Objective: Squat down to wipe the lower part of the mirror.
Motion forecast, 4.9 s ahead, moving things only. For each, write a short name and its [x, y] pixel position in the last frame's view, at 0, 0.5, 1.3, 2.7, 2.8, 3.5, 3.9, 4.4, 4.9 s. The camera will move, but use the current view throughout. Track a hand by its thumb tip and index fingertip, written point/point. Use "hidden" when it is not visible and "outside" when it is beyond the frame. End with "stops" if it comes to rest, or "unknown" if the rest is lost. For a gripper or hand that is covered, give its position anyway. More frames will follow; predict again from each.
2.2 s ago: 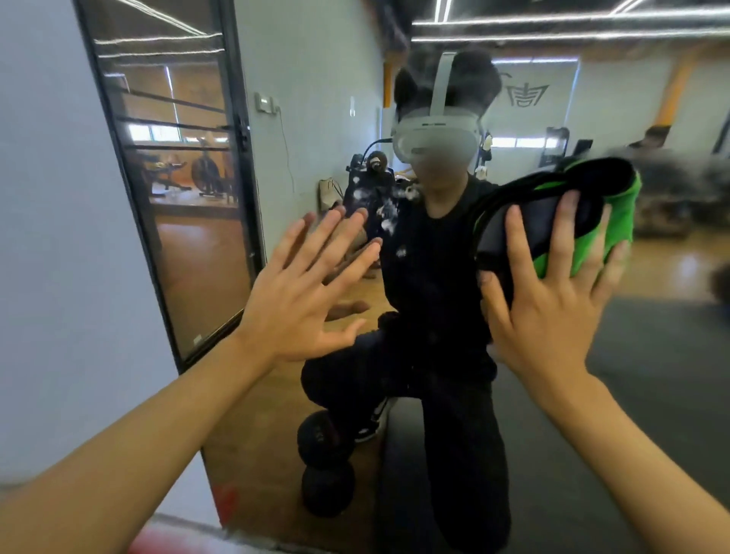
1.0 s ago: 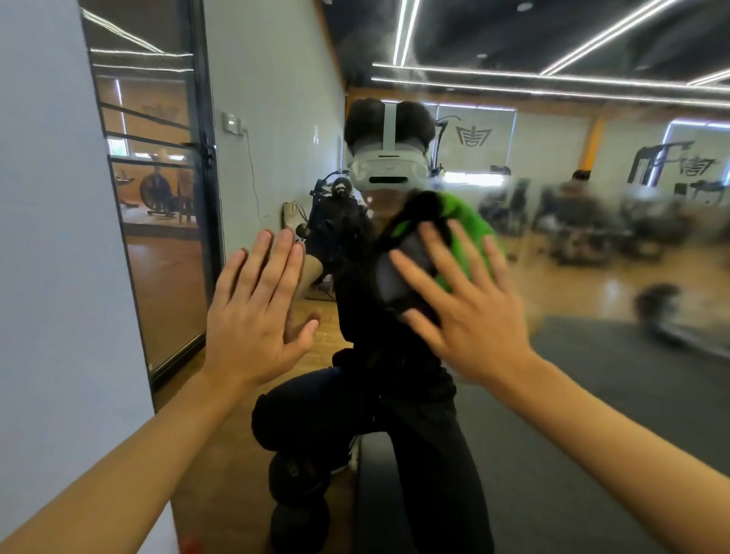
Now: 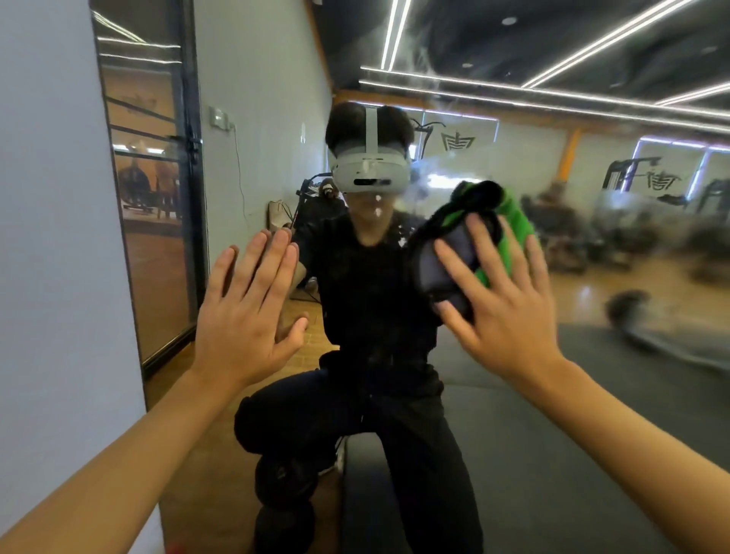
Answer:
green and gray cleaning cloth: [470, 247] [436, 245] [396, 226] [414, 283] [388, 222] [431, 286] [496, 248] [429, 248] [436, 268]
right hand: [440, 289]/[446, 232] [416, 291]/[409, 237] [373, 272]/[369, 218] [394, 326]/[383, 274] [362, 266]/[357, 210] [407, 331]/[403, 277] [462, 292]/[470, 236] [407, 296]/[405, 241] [417, 313]/[408, 259]

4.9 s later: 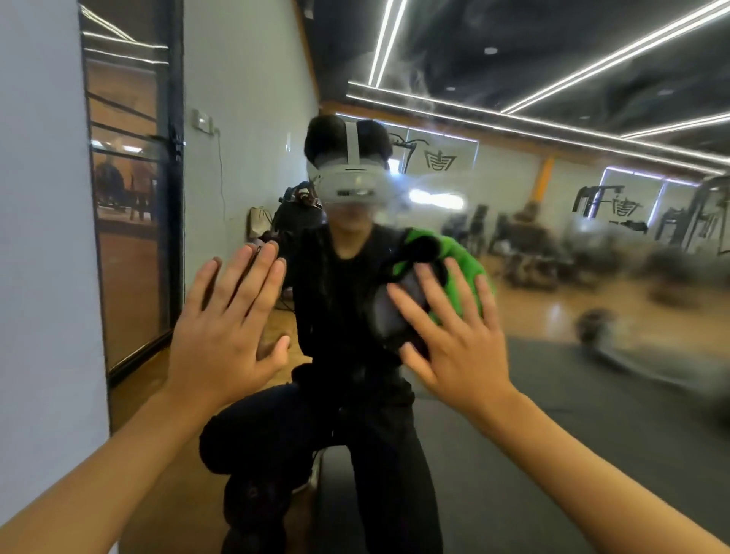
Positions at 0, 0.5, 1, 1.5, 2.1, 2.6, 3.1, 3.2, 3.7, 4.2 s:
green and gray cleaning cloth: [424, 286] [468, 305] [439, 286] [348, 279] [279, 212] [267, 289] [226, 292] [192, 207] [163, 231] [202, 232]
left hand: [285, 324]/[277, 255] [285, 323]/[275, 255] [273, 321]/[273, 255] [207, 263]/[218, 200] [191, 253]/[209, 199] [192, 254]/[209, 199] [103, 245]/[80, 169] [81, 235]/[75, 168] stops
right hand: [403, 330]/[397, 276] [442, 344]/[441, 290] [415, 328]/[408, 273] [333, 326]/[308, 273] [256, 278]/[241, 215] [248, 336]/[238, 280] [220, 344]/[178, 293] [191, 268]/[146, 209] [156, 297]/[113, 235] [200, 290]/[161, 233]

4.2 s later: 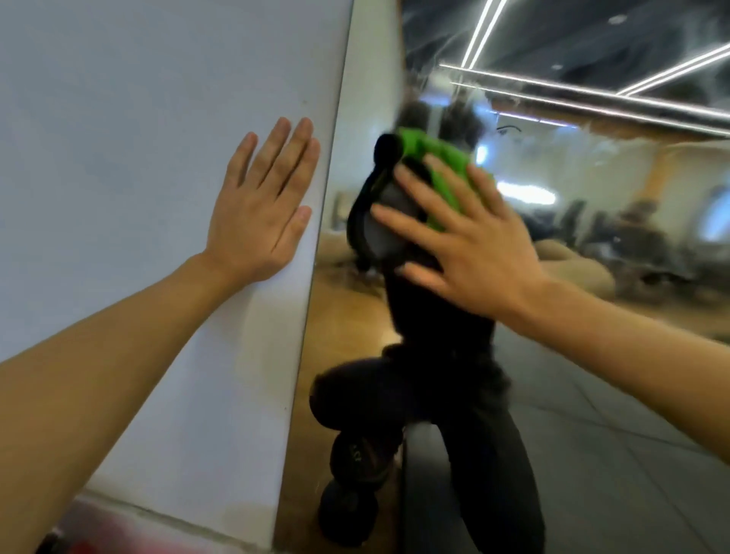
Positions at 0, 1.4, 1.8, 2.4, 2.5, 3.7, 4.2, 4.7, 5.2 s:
green and gray cleaning cloth: [413, 200] [591, 300] [661, 226] [567, 280] [549, 286] [644, 404] [495, 393] [371, 496] [342, 507]
left hand: [302, 197]/[306, 135] [447, 295]/[469, 235] [456, 318]/[476, 255] [455, 320]/[472, 255] [455, 319]/[474, 254] [455, 317]/[475, 254] [400, 355]/[434, 316] [369, 356]/[412, 331] [365, 368]/[409, 354]
right hand: [398, 256]/[379, 198] [545, 351]/[558, 295] [599, 272]/[633, 211] [525, 324]/[546, 267] [522, 336]/[526, 281] [618, 441]/[614, 395] [468, 433]/[466, 389] [402, 531]/[353, 506] unknown

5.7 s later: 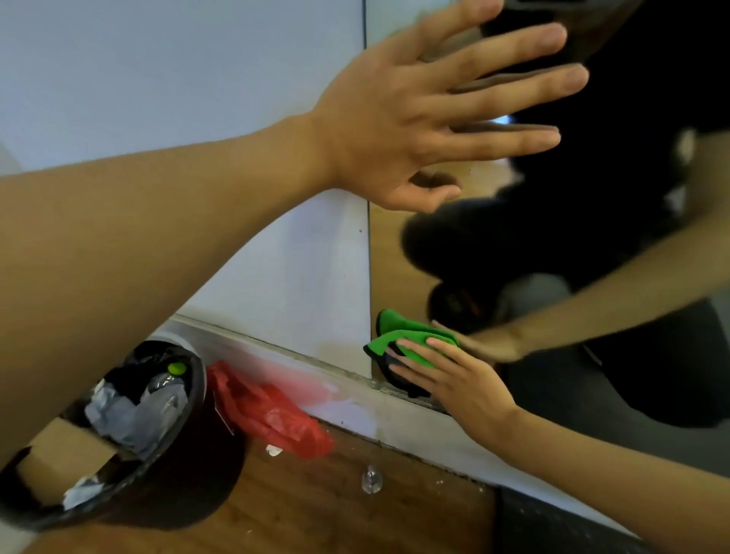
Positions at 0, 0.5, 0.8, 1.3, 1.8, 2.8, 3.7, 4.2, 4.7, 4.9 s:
green and gray cleaning cloth: [408, 352] [400, 343] [406, 333] [465, 313] [444, 281] [435, 291] [499, 345] [495, 320] [550, 218] [533, 282]
left hand: [464, 163]/[545, 125] [461, 164]/[543, 125] [464, 162]/[548, 117] [469, 160]/[552, 101] [470, 180]/[547, 104] [487, 210]/[546, 111] [488, 209]/[553, 111] [490, 191]/[556, 102] [481, 166]/[551, 93] [478, 162]/[548, 95]
right hand: [427, 384]/[394, 352] [418, 371]/[379, 343] [429, 368]/[384, 341] [476, 359]/[441, 309] [450, 326]/[418, 278] [427, 334]/[403, 292] [518, 372]/[478, 349] [508, 353]/[471, 316] [540, 278]/[534, 211] [527, 324]/[518, 277]

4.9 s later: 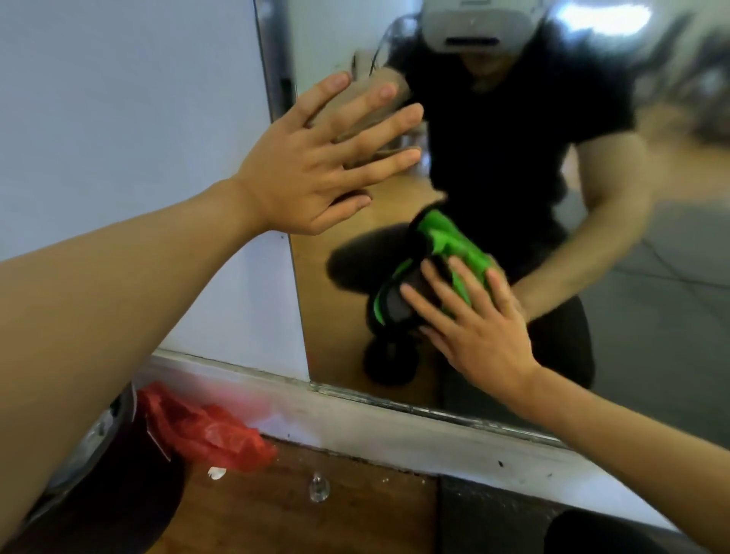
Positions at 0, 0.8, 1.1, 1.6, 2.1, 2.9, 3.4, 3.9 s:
green and gray cleaning cloth: [430, 274] [456, 242] [428, 251] [385, 280] [466, 283] [481, 191] [430, 304] [424, 358]
right hand: [431, 312]/[414, 269] [448, 276]/[445, 227] [414, 294]/[412, 249] [378, 318]/[365, 276] [464, 322]/[440, 287] [465, 249]/[460, 197] [439, 333]/[408, 304] [462, 380]/[415, 354]

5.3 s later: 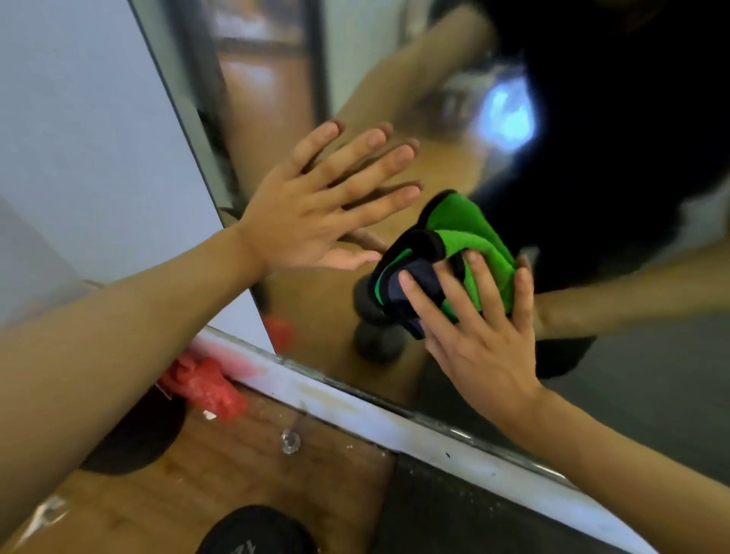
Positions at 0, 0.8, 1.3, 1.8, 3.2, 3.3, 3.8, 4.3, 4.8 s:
green and gray cleaning cloth: [443, 268] [438, 323] [516, 266] [591, 251] [596, 264] [503, 190] [554, 251] [440, 355] [431, 369]
left hand: [385, 236]/[410, 161] [381, 223]/[406, 154] [376, 215]/[394, 140] [374, 216]/[395, 144] [381, 222]/[411, 163] [380, 220]/[409, 159] [381, 225]/[411, 163] [383, 223]/[412, 159] [381, 221]/[409, 156]
right hand: [438, 317]/[419, 265] [446, 352]/[417, 320] [487, 310]/[482, 259] [526, 296]/[536, 233] [552, 310]/[555, 248] [467, 258]/[464, 184] [520, 309]/[514, 246] [461, 377]/[424, 346] [449, 415]/[422, 364]

